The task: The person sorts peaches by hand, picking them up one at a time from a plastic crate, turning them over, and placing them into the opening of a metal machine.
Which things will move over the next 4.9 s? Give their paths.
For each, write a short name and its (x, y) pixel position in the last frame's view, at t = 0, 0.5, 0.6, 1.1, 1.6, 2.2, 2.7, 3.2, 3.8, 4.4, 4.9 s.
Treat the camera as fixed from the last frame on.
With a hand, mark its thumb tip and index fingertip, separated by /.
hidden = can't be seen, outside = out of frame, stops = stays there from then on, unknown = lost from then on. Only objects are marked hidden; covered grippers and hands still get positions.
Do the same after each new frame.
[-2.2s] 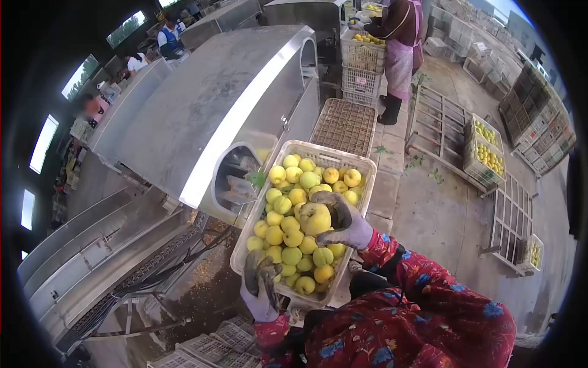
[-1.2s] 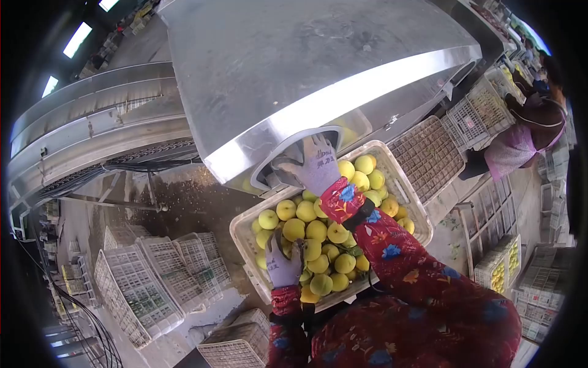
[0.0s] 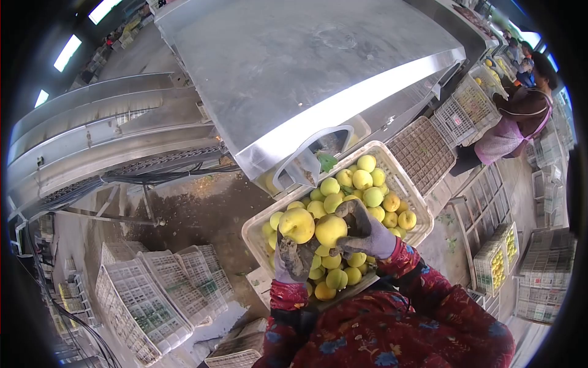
yellow peach: (297, 225) (287, 213) (290, 210) hidden hidden hidden hidden hidden hidden hidden hidden
yellow peach: hidden hidden hidden (326, 196) (324, 209) hidden hidden hidden hidden hidden hidden
yellow peach: hidden hidden hidden hidden (305, 228) (289, 209) hidden hidden hidden hidden hidden
yellow peach: hidden hidden hidden hidden hidden hidden hidden (326, 190) (302, 174) hidden hidden
yellow peach: hidden hidden hidden hidden hidden hidden hidden (307, 218) (284, 217) (295, 205) hidden
left hand: (286, 238)/(293, 217) (273, 223)/(285, 207) (271, 220)/(287, 204) (341, 251)/(320, 228) (284, 228)/(306, 211) (281, 217)/(280, 199) (316, 229)/(296, 211) (317, 225)/(301, 207) (297, 228)/(274, 208) (303, 214)/(282, 197) (321, 268)/(313, 249)
right hand: (339, 246)/(336, 216) (299, 174)/(305, 142) (302, 195)/(305, 153) (308, 170)/(315, 145) (327, 230)/(320, 191) (307, 184)/(313, 154) (305, 174)/(308, 152) (329, 206)/(325, 175) (306, 184)/(310, 159) (302, 219)/(300, 188) (317, 205)/(317, 184)

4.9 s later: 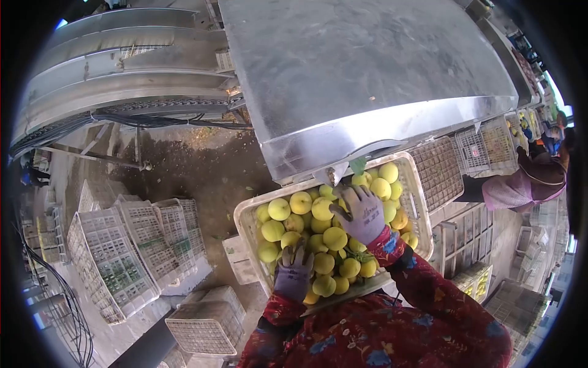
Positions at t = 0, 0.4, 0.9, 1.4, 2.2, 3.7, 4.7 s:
yellow-green peach: hidden (295, 236) (296, 223) (327, 213) hidden hidden hidden
left hand: (313, 272)/(310, 251) (294, 247)/(285, 221) (294, 239)/(281, 208) (324, 230)/(308, 198) (311, 251)/(303, 226) (307, 236)/(293, 211) (312, 244)/(288, 208)
right hand: (332, 210)/(339, 188) (340, 255)/(331, 205) (326, 171)/(344, 143) (322, 234)/(342, 198) (338, 248)/(342, 215) (318, 171)/(336, 142) (331, 214)/(358, 183)

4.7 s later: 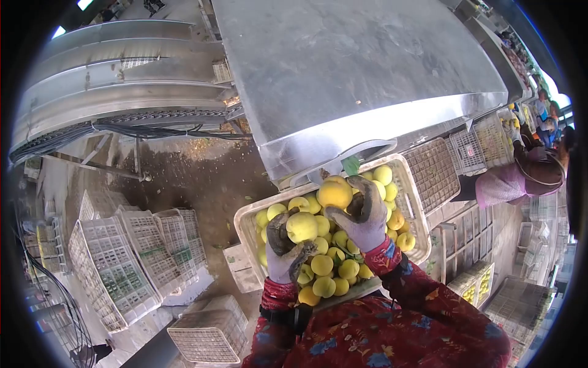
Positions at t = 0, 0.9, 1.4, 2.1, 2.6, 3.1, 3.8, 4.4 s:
yellow peach: hidden (342, 203) (336, 220) (321, 179) hidden hidden hidden hidden
yellow peach: hidden (317, 246) (310, 238) (311, 199) (298, 208) hidden hidden hidden
yellow peach: hidden hidden hidden hidden hidden hidden (307, 228) (315, 207)
left hand: (309, 243)/(285, 210) (336, 273)/(329, 251) (304, 244)/(300, 226) (299, 203)/(303, 187) (296, 220)/(291, 200) (319, 247)/(305, 221) (302, 238)/(295, 215) (308, 223)/(303, 199)
right hand: (327, 214)/(351, 183) (338, 191)/(350, 165) (341, 241)/(344, 201) (330, 199)/(330, 174) (323, 184)/(338, 151) (323, 169)/(339, 154) (336, 238)/(350, 210) (315, 228)/(327, 191)

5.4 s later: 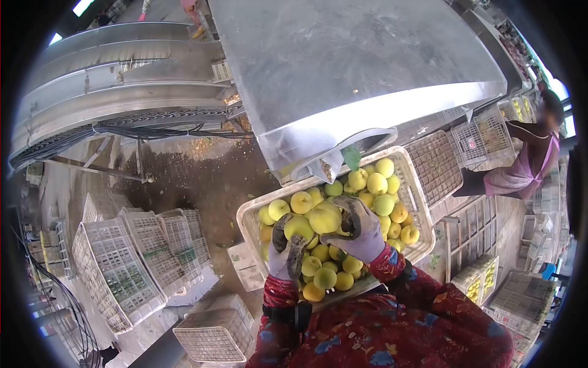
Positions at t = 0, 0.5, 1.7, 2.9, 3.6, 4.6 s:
yellow peach: (299, 229) (299, 208) hidden hidden hidden hidden
left hand: (298, 235)/(289, 216) (284, 222)/(294, 201) (265, 223)/(275, 211) (313, 235)/(301, 215) (317, 216)/(308, 195) (340, 208)/(318, 191)
right hand: (324, 240)/(336, 200) (323, 220)/(329, 180) (312, 234)/(305, 202) (324, 163)/(344, 137) (343, 223)/(352, 183) (364, 173)/(372, 155)

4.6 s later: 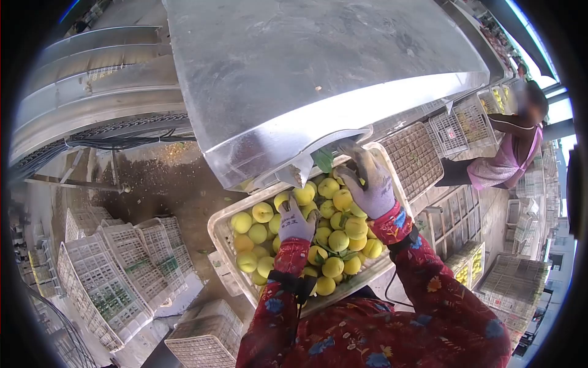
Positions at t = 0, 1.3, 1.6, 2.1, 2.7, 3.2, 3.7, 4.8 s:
yellow peach: hidden hidden hidden (279, 235) (269, 219) hidden hidden hidden
yellow peach: hidden hidden hidden hidden hidden hidden (283, 276) (287, 191)
left hand: (314, 212)/(290, 195) (286, 217)/(274, 195) (289, 245)/(269, 222) (290, 247)/(271, 224) (262, 241)/(252, 206) (303, 260)/(288, 235) (298, 285)/(284, 262) (275, 224)/(265, 194)
right hand: (336, 178)/(345, 156) (297, 225)/(302, 186) (290, 168)/(306, 145) (305, 228)/(307, 196) (291, 174)/(305, 143) (290, 173)/(304, 148) (275, 208)/(295, 188) (287, 215)/(295, 173)

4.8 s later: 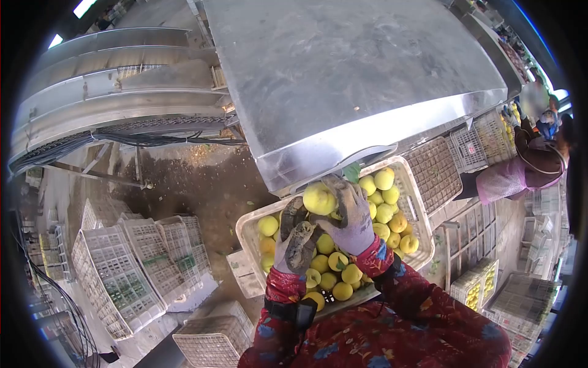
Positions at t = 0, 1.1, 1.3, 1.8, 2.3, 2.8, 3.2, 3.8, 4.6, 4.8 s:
yellow-green peach: hidden (299, 239) (293, 232) (320, 183) hidden hidden hidden hidden hidden hidden
yellow peach: hidden hidden hidden hidden (289, 216) (319, 231) (324, 196) (327, 183) hidden hidden
yellow peach: hidden hidden hidden hidden hidden (290, 221) (292, 209) (298, 216) (309, 207) (324, 185)
left hand: (307, 227)/(298, 199) (305, 252)/(289, 227) (287, 245)/(285, 215) (288, 232)/(277, 211) (281, 225)/(255, 218) (289, 232)/(277, 214) (285, 221)/(276, 199) (300, 231)/(284, 210) (301, 226)/(295, 202) (282, 224)/(278, 205)
right hand: (317, 220)/(328, 182) (328, 250)/(336, 213) (320, 182)/(335, 155) (316, 198)/(331, 171) (284, 217)/(297, 205) (321, 249)/(329, 213) (319, 219)/(339, 202) (325, 195)/(337, 173) (311, 231)/(325, 200) (322, 198)/(338, 177)

